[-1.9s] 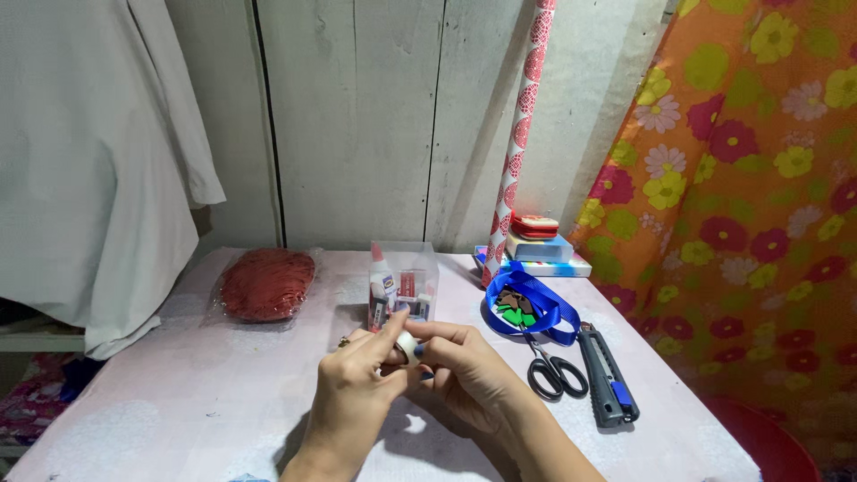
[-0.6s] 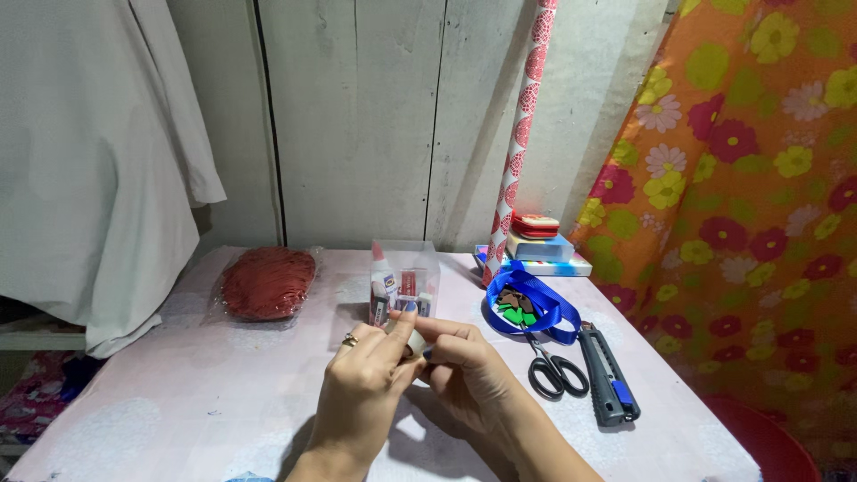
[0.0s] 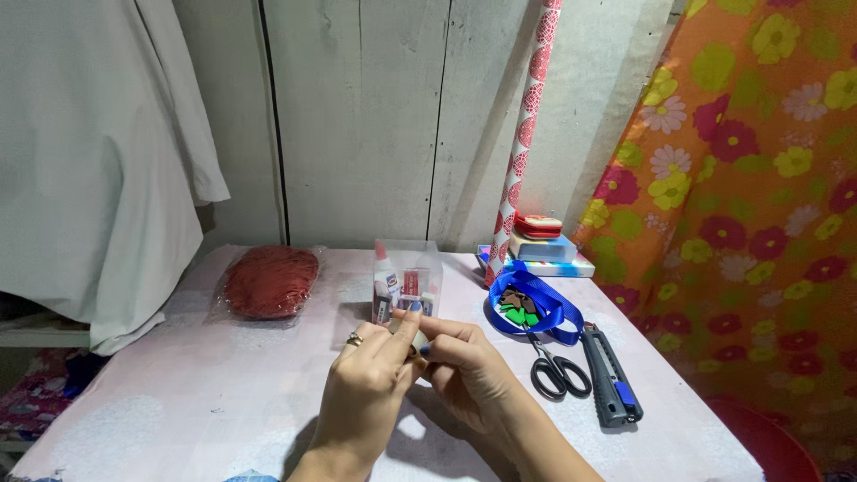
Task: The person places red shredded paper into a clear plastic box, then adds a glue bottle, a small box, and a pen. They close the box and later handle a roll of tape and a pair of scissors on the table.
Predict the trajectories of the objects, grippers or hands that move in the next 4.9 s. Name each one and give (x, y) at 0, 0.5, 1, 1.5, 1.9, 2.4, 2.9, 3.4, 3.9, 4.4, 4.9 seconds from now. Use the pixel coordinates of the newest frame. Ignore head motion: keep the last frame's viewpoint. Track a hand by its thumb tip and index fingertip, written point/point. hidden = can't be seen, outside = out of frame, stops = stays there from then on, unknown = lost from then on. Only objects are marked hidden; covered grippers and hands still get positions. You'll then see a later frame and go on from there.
roll of clear tape: (418, 344) (419, 344) (390, 332) (395, 334) (393, 331) (400, 337) (399, 337) (399, 337) (409, 338) (402, 359) (407, 363)
left hand: (413, 364)/(414, 308) (417, 363)/(415, 310) (400, 351)/(379, 286) (407, 362)/(376, 279) (406, 356)/(361, 278) (404, 364)/(383, 283) (411, 367)/(375, 278) (407, 357)/(365, 280) (423, 361)/(393, 284) (415, 366)/(387, 283) (416, 369)/(377, 266)
right hand: (424, 349)/(392, 318) (432, 341)/(395, 317) (420, 337)/(418, 296) (416, 336)/(415, 330) (418, 333)/(415, 322) (425, 349)/(425, 333) (428, 355)/(425, 329) (433, 337)/(424, 312) (431, 325)/(435, 322) (432, 332)/(437, 321) (463, 302)/(406, 350)

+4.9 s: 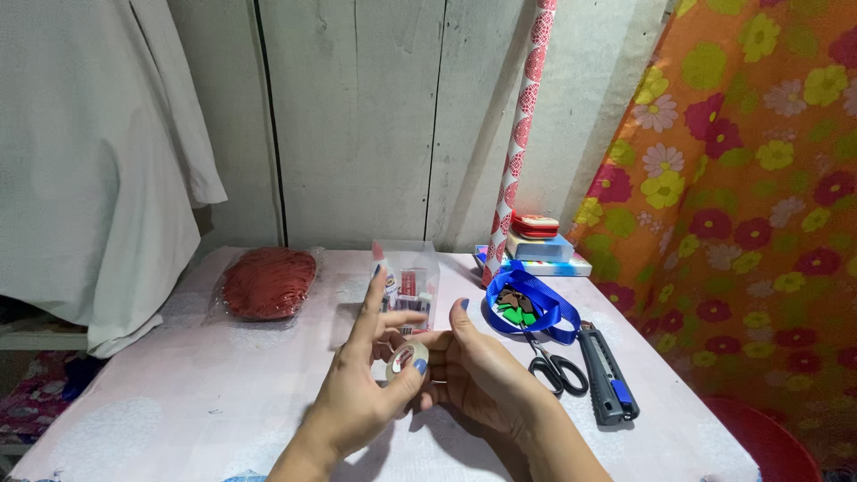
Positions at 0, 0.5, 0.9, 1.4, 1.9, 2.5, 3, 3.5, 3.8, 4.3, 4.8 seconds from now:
roll of clear tape: (407, 363) (406, 361) (409, 361) (397, 367) (398, 379) (385, 375) (390, 370) (387, 368) (390, 374) (395, 389) (389, 390)
black-handled scissors: (550, 366) (550, 366) (550, 366) (550, 366) (550, 366) (534, 357) (532, 353) (522, 348) (496, 361) (481, 367) (500, 361)
left hand: (417, 369)/(377, 266) (411, 376)/(375, 264) (412, 375)/(384, 269) (417, 371)/(410, 316) (417, 374)/(427, 339) (397, 346)/(404, 312) (389, 343)/(397, 304) (390, 345)/(397, 308) (395, 352)/(406, 314) (404, 364)/(417, 322) (393, 366)/(405, 305)
right hand: (463, 301)/(406, 350) (435, 320)/(412, 343) (427, 327)/(419, 341) (438, 316)/(445, 320) (437, 320)/(445, 320) (544, 359)/(558, 352) (552, 364)/(564, 355) (525, 364)/(538, 357) (513, 385)/(515, 368) (500, 383)/(500, 370) (509, 373)/(513, 367)

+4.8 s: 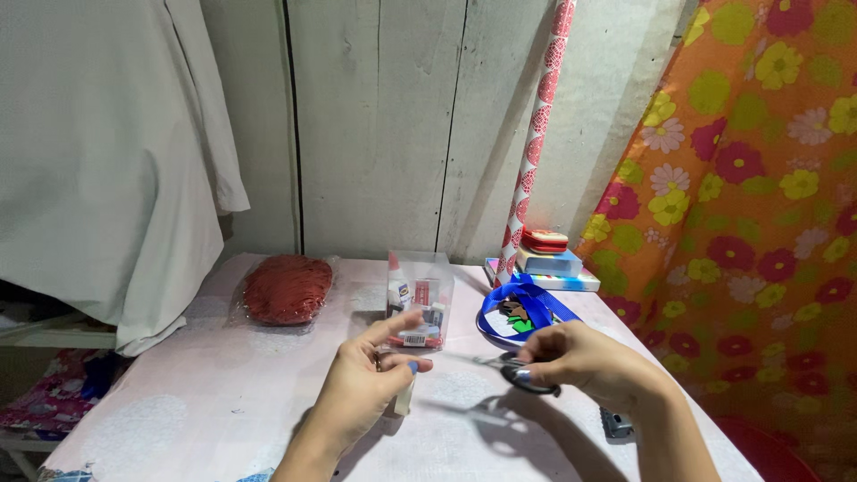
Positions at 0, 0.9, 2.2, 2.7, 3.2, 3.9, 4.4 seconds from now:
roll of clear tape: (403, 394) (410, 408) hidden hidden hidden hidden (407, 342)
black-handled scissors: (513, 368) (486, 375) stops
left hand: (408, 370)/(420, 312) (418, 386)/(439, 346) (367, 332)/(415, 288) (370, 335)/(416, 293) (362, 333)/(413, 287) (362, 329)/(385, 275) (395, 316)/(352, 260)
right hand: (519, 382)/(523, 377) (443, 298)/(442, 298) (428, 272)/(432, 272) (427, 278)/(437, 246) (456, 254)/(451, 238) (437, 302)/(429, 264) (417, 335)/(411, 314)

